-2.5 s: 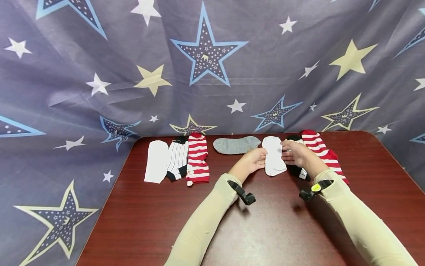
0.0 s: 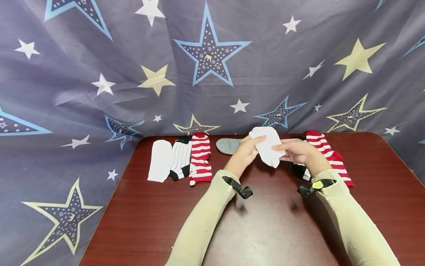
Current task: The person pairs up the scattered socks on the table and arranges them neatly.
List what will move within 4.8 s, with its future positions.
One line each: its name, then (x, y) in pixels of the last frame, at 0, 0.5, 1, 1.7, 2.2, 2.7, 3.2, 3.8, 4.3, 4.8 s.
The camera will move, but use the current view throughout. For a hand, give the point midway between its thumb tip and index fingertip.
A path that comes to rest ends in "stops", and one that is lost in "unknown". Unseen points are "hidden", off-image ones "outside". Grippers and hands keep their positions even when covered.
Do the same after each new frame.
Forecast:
white ankle sock: (267, 146) (258, 141) (250, 139) (248, 136) (250, 134) (249, 135) (249, 136) stops
left hand: (260, 135) (247, 134) (237, 132) (236, 134) (231, 133) (225, 129) (224, 129) (225, 131) stops
right hand: (266, 146) (261, 141) (257, 142) (260, 136) (261, 134) (259, 135) (260, 135) stops

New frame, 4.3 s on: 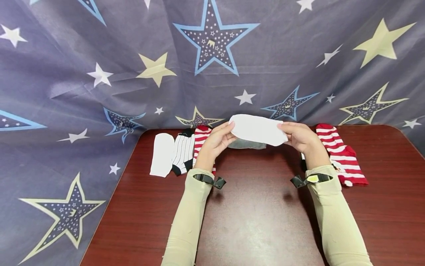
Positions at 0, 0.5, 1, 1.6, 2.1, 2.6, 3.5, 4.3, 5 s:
white ankle sock: (258, 129) (258, 131) (255, 134) (255, 138) (255, 139) (254, 142) (253, 145) (251, 148) (249, 152)
left hand: (230, 123) (227, 126) (227, 128) (227, 133) (226, 136) (226, 137) (224, 140) (223, 144) (223, 147)
right hand: (270, 126) (270, 128) (268, 130) (267, 131) (266, 133) (264, 136) (263, 138) (262, 141) (261, 147)

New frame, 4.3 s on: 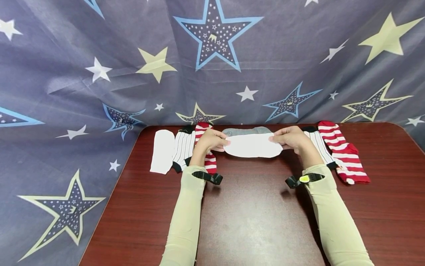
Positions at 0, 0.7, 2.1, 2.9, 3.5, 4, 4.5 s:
white ankle sock: (252, 146) (250, 150) (251, 155) (251, 157) (250, 157) stops
right hand: (263, 139) (262, 144) (264, 148) stops

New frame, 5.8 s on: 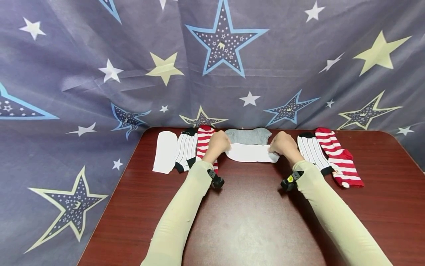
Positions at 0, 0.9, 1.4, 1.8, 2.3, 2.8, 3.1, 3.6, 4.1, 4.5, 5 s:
left hand: (223, 147) (222, 147) (223, 144) (203, 133) (172, 137) (153, 145) (154, 146) (151, 149) (153, 152) stops
right hand: (264, 150) (264, 149) (262, 147) (242, 135) (203, 137) (189, 143) (182, 147) (177, 152) (173, 154) (172, 155) unknown

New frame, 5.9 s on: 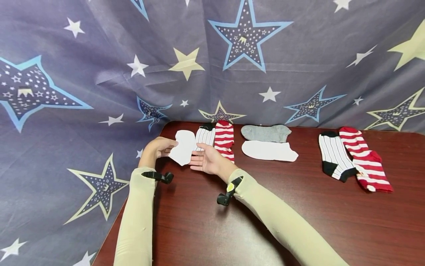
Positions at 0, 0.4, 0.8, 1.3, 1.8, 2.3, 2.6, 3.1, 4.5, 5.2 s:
white ankle sock: (183, 148) (184, 147) (185, 146) (191, 148) (203, 144) (214, 139) (220, 137) (226, 136) (236, 133) (241, 128)
left hand: (174, 145) (178, 147) (180, 148) (187, 145) (197, 142) (208, 135) (213, 131) (215, 126) (217, 126) (223, 123)
right hand: (188, 149) (189, 149) (188, 148) (193, 148) (203, 143) (209, 137) (213, 137) (223, 142) (251, 134) (251, 135)

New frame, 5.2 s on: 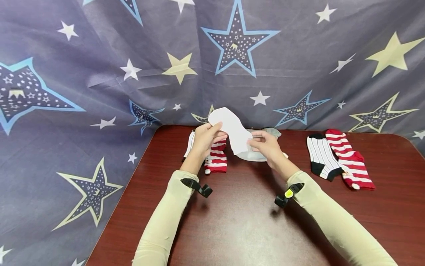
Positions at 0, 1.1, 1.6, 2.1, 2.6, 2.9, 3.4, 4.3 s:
white ankle sock: (233, 130) (243, 148) (247, 152) (247, 147) (251, 141) (252, 139) (253, 138) (255, 134)
left hand: (216, 125) (232, 126) (237, 138) (231, 140) (227, 134) (228, 133) (228, 136) (225, 126)
right hand: (243, 137) (233, 139) (237, 145) (244, 139) (251, 131) (254, 129) (257, 129) (267, 128)

